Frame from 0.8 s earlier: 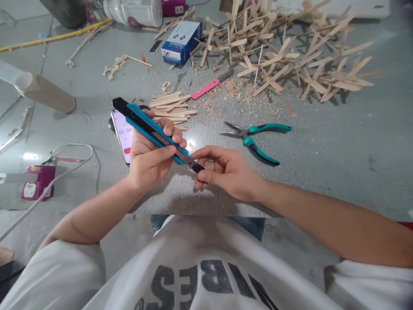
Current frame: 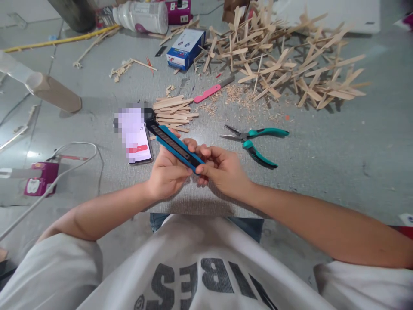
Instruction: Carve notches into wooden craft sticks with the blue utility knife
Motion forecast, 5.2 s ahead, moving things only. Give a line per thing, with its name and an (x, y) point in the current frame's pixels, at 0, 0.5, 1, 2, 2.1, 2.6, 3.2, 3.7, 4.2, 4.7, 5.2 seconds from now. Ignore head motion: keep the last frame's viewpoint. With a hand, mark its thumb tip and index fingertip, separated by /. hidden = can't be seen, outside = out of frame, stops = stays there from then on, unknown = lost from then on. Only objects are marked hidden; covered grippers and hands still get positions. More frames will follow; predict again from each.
blue utility knife: (176, 146) (190, 158) (218, 143) (246, 156) (249, 157) (248, 158) (233, 166) (230, 165) (228, 164) (232, 161) (235, 156)
metal knife blade with black slider: (175, 146) (188, 153) (216, 132) (233, 143) (235, 144) (231, 154) hidden hidden hidden hidden hidden
left hand: (196, 173)/(177, 136) (204, 188)/(203, 148) (194, 165)/(187, 143) (195, 196)/(203, 169) (192, 194)/(201, 166) (195, 193)/(202, 164) (196, 195)/(202, 163) (195, 194)/(206, 164) (194, 194)/(204, 164) (199, 187)/(194, 154) (198, 187)/(196, 155)
right hand: (189, 170)/(203, 163) (196, 165)/(194, 166) (212, 152)/(220, 141) unknown

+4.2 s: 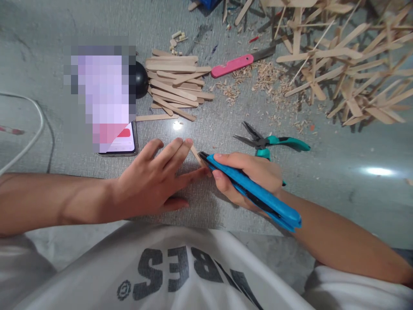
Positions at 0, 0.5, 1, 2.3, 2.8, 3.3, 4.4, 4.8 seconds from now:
blue utility knife: (250, 189) (255, 184) (261, 178) hidden hidden hidden (259, 200) (245, 204)
wooden craft stick: (199, 158) (201, 159) (204, 159) (202, 158) (203, 157) hidden (196, 168) (194, 169)
left hand: (185, 199)/(204, 166) (194, 196)/(194, 151) (192, 195)/(196, 153) (194, 196)/(194, 151) (192, 194)/(196, 151) (195, 188)/(210, 144) (190, 158)/(179, 170) (185, 158)/(179, 160)

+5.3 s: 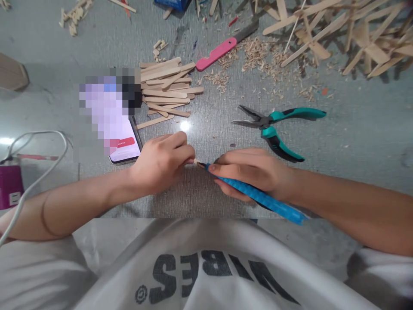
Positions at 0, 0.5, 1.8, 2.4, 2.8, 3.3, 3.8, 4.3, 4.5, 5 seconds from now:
blue utility knife: (253, 193) (257, 192) (252, 199) (257, 198) (258, 198) (261, 199) (271, 194) (247, 203) stops
left hand: (184, 152)/(187, 160) (180, 152)/(187, 162) (190, 157)/(180, 166) stops
right hand: (217, 178)/(208, 177) (219, 175)/(220, 187) (221, 183)/(213, 185) (222, 182)/(216, 189) (222, 184)/(218, 189) (225, 185)/(232, 196) (227, 180)/(219, 178) (223, 185)/(212, 187) stops

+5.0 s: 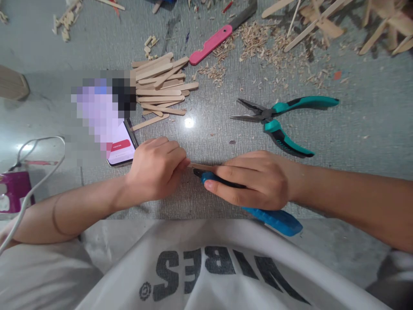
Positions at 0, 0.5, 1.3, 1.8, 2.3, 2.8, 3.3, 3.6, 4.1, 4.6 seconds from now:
blue utility knife: (248, 202) (249, 202) (249, 200) (252, 198) (257, 197) (261, 197) (266, 197) (268, 197) (293, 190) (274, 176)
wooden craft stick: (200, 166) (200, 166) (200, 166) (201, 166) (201, 165) (201, 165) (201, 165) (201, 165) (199, 161) (197, 157)
right hand: (220, 186)/(209, 187) (221, 185)/(208, 186) (222, 183)/(207, 185) (223, 181)/(210, 183) (226, 182)/(206, 179) (232, 181)/(211, 179) (232, 184)/(213, 178) (233, 182)/(213, 180) (236, 173)/(230, 164) (225, 165)/(220, 151)

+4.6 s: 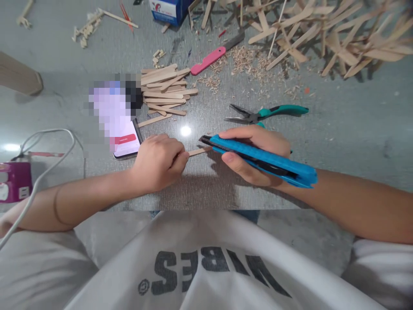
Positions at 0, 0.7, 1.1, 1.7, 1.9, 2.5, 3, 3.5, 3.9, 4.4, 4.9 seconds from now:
blue utility knife: (259, 160) (262, 153) (261, 150) (271, 155) (280, 174) (253, 184) (249, 181) (247, 182) (245, 187) (244, 186) (247, 181)
metal knife blade with black slider: (236, 152) (237, 144) (237, 139) (243, 145) hidden hidden hidden hidden hidden hidden hidden
wooden craft stick: (196, 152) (201, 147) (202, 149) (199, 156) (203, 158) (199, 161) (197, 160) (196, 163) stops
left hand: (184, 153)/(177, 163) (184, 147)/(182, 159) (187, 152)/(191, 152) (188, 162)/(190, 159) (189, 164)/(206, 150) (192, 171)/(207, 153) (196, 172)/(204, 150) (196, 172)/(204, 149) stops
right hand: (221, 154)/(217, 141) (221, 153)/(219, 129) (222, 145)/(219, 128) (231, 153)/(225, 134) (235, 170)/(226, 158) (220, 180)/(210, 173) (218, 176)/(207, 171) (216, 177)/(206, 171) (213, 179)/(204, 175) (214, 176)/(209, 180) (217, 173)/(206, 172)

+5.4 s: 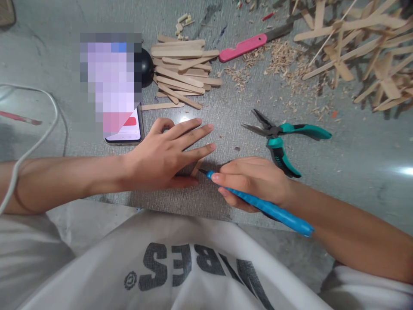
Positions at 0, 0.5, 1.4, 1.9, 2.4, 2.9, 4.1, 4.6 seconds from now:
blue utility knife: (257, 202) (257, 202) (257, 201) (257, 202) (260, 204) (260, 204) (268, 195) (266, 194)
right hand: (220, 183)/(212, 182) (221, 182)/(211, 181) (220, 182)/(212, 181) (222, 183)/(211, 183) (223, 183)/(215, 188) (224, 184)/(219, 195) (225, 181)/(217, 176) (226, 181)/(216, 177)

